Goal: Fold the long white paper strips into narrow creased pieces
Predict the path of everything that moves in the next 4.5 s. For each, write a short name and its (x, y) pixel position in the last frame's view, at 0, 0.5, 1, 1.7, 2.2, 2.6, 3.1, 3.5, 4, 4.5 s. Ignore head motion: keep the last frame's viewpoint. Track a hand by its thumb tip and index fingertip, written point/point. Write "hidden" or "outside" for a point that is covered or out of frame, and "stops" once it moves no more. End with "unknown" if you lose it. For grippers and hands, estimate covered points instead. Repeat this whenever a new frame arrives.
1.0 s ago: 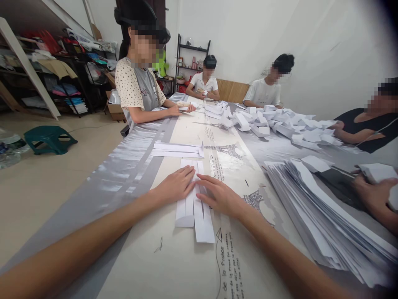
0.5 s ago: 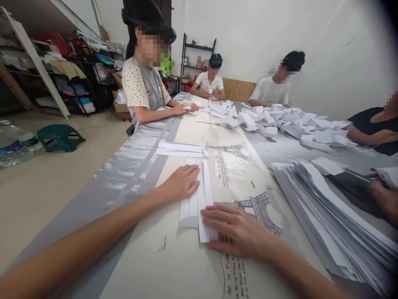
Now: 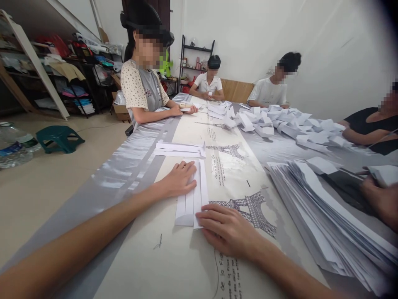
right hand: (206, 230)/(199, 229) (200, 222)/(199, 228) (199, 219)/(198, 222) (206, 226)/(199, 232) (209, 243)/(192, 225) (199, 239)/(191, 220) (204, 239)/(192, 225) (206, 229)/(192, 223) (205, 240)/(193, 229) (210, 232)/(198, 231)

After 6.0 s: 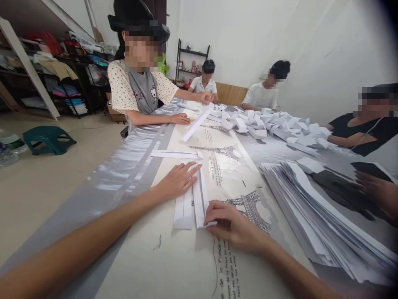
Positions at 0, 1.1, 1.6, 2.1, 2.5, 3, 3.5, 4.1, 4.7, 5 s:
folded white paper strip: (200, 195) (201, 177) (220, 181) (213, 180) (204, 179) (197, 180) (201, 175) (181, 159) (175, 155) (175, 155)
left hand: (196, 178)/(202, 167) (216, 196)/(219, 200) (215, 192)/(215, 195) (216, 195)/(211, 201) (216, 194)/(208, 201) (215, 194)/(206, 200) (186, 166)/(191, 169) (181, 166)/(178, 166) (179, 164)/(179, 155) (179, 164)/(181, 157)
right hand: (212, 226)/(207, 227) (225, 200)/(221, 192) (233, 198)/(227, 199) (229, 202)/(220, 203) (233, 200)/(225, 199) (230, 201)/(220, 202) (234, 187)/(228, 187) (226, 192)/(221, 193) (297, 189)/(296, 189) (294, 190)/(294, 191)

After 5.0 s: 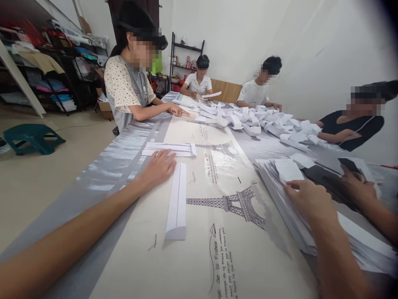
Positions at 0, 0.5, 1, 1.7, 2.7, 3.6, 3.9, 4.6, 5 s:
folded white paper strip with center seam: (177, 198) (177, 198) (177, 198) (176, 204) stops
long white paper strip: (301, 188) (299, 173) (201, 196) (203, 185) (198, 193) (198, 186) (196, 185) (202, 180) (204, 179)
left hand: (173, 162)/(176, 155) (193, 177)/(195, 179) (197, 167)/(196, 169) (192, 165)/(194, 168) (192, 165)/(191, 169) (188, 160)/(185, 169) (183, 156)/(186, 160) (191, 163)/(190, 168) (190, 161)/(191, 170)
right hand: (287, 185)/(287, 186) (302, 172)/(303, 168) (209, 174)/(210, 171) (213, 181)/(207, 182) (205, 189)/(205, 173) (201, 192)/(198, 200) (206, 192)/(207, 205) (211, 195)/(217, 202) (212, 192)/(214, 197)

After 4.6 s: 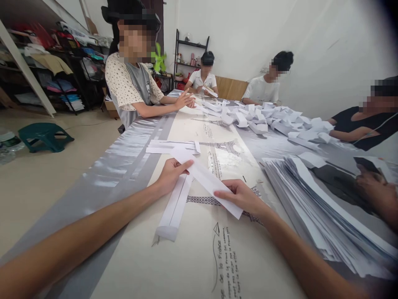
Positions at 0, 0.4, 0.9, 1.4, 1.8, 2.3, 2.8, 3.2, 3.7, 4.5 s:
folded white paper strip with center seam: (176, 203) (176, 203) (176, 203) (176, 203) (175, 206) (176, 205) (180, 198) (181, 195) stops
long white paper strip: (206, 178) (208, 177) (206, 179) (205, 184) (206, 194) (199, 199) (196, 197) (195, 196) (200, 191) (208, 211)
left hand: (194, 161)/(194, 166) (193, 158)/(195, 168) (192, 157)/(196, 163) (199, 170)/(205, 162) (203, 181)/(211, 173) (205, 180)/(206, 181) (194, 158)/(196, 166) (189, 154)/(189, 159) (185, 151)/(188, 157) (204, 173)/(206, 175)
right hand: (214, 193)/(220, 200) (216, 190)/(218, 195) (215, 184)/(222, 197) (209, 188)/(210, 201) (209, 185)/(217, 202) (204, 192)/(214, 211) (199, 199)/(206, 210) (199, 203)/(207, 209) (204, 198)/(207, 204) (206, 186)/(212, 201)

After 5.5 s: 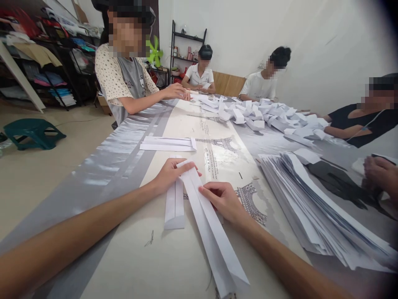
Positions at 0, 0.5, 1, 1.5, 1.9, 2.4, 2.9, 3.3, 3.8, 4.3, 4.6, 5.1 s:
folded white paper strip with center seam: (175, 194) (169, 186) (171, 189) stops
long white paper strip: (205, 215) (196, 181) (198, 185) (194, 179) (193, 178) (194, 177) (197, 178) (195, 178) (196, 184) (188, 178) (188, 179) (192, 180)
left hand: (196, 164)/(197, 171) (173, 145)/(174, 150) (190, 174)/(192, 169) (186, 168)/(186, 172) (185, 168)/(185, 172) (186, 173)/(185, 178) (193, 178)/(191, 179) (192, 175)/(199, 170) (194, 186)/(194, 185) (174, 166)/(180, 173) (178, 173)/(178, 174) (192, 181)/(195, 180)
right hand: (200, 188)/(202, 201) (209, 191)/(208, 196) (209, 192)/(209, 199) (220, 182)/(217, 186) (221, 178)/(218, 182) (219, 180)/(213, 175) (215, 184)/(212, 179) (219, 188)/(216, 190) (213, 192)/(216, 197) (216, 197)/(214, 203) (216, 197)/(214, 201) (208, 189)/(205, 186)

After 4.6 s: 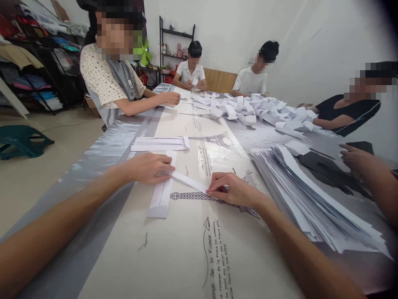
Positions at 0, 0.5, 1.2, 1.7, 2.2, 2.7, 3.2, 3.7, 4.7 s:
long white paper strip: (182, 179) (185, 180) (186, 181) (186, 183) (187, 184) (189, 176) (191, 163) (196, 158) (197, 161)
left hand: (170, 174)/(172, 174) (185, 180)/(189, 179) (189, 182)/(191, 180) (191, 182)/(192, 184) (189, 180)/(188, 185) (182, 173)/(180, 177) (173, 165)/(168, 171) (171, 159)/(172, 159) (170, 162)/(168, 168)
right hand: (210, 194)/(208, 199) (202, 187)/(199, 185) (201, 188)/(205, 190) (201, 185)/(202, 190) (203, 188)/(210, 194) (212, 179)/(217, 185) (228, 159)/(228, 164) (236, 155)/(236, 160) (234, 156)/(232, 157)

